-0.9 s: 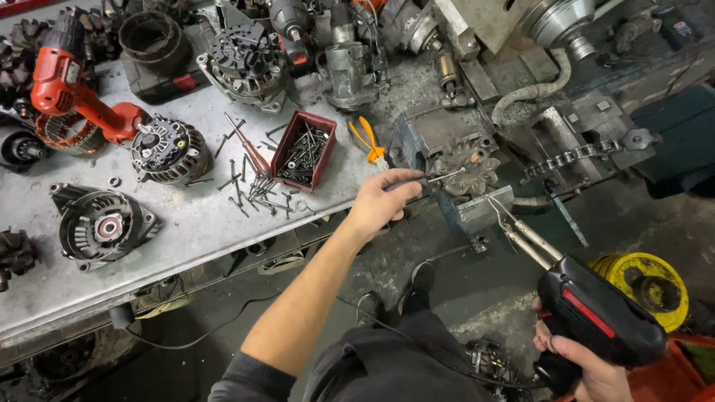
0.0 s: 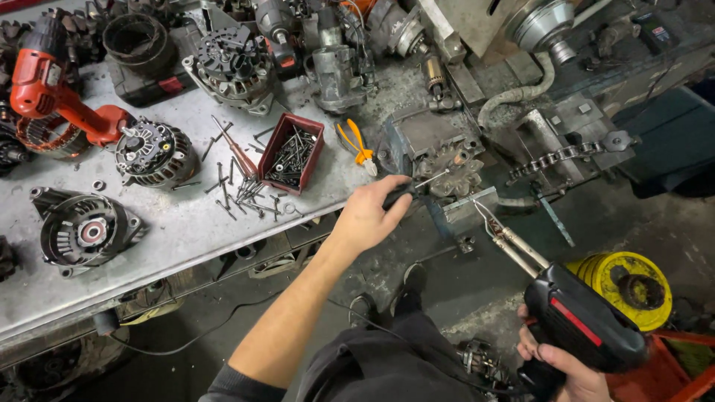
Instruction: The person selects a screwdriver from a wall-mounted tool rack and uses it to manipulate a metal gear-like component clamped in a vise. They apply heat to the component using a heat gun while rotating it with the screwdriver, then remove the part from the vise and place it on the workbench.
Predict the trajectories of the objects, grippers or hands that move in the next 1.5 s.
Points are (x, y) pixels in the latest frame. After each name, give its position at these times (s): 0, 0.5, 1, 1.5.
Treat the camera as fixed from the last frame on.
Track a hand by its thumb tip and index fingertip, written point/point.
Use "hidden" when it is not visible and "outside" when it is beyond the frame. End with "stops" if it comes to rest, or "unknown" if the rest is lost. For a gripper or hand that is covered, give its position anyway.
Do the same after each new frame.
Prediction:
black-handled screwdriver: (414, 186) (419, 193) (412, 181) (361, 189)
black and red soldering gun: (573, 317) (564, 314) (561, 324) (564, 328)
left hand: (408, 200)/(406, 180) (411, 197)/(412, 187) (401, 191)/(410, 181) (357, 201)/(359, 188)

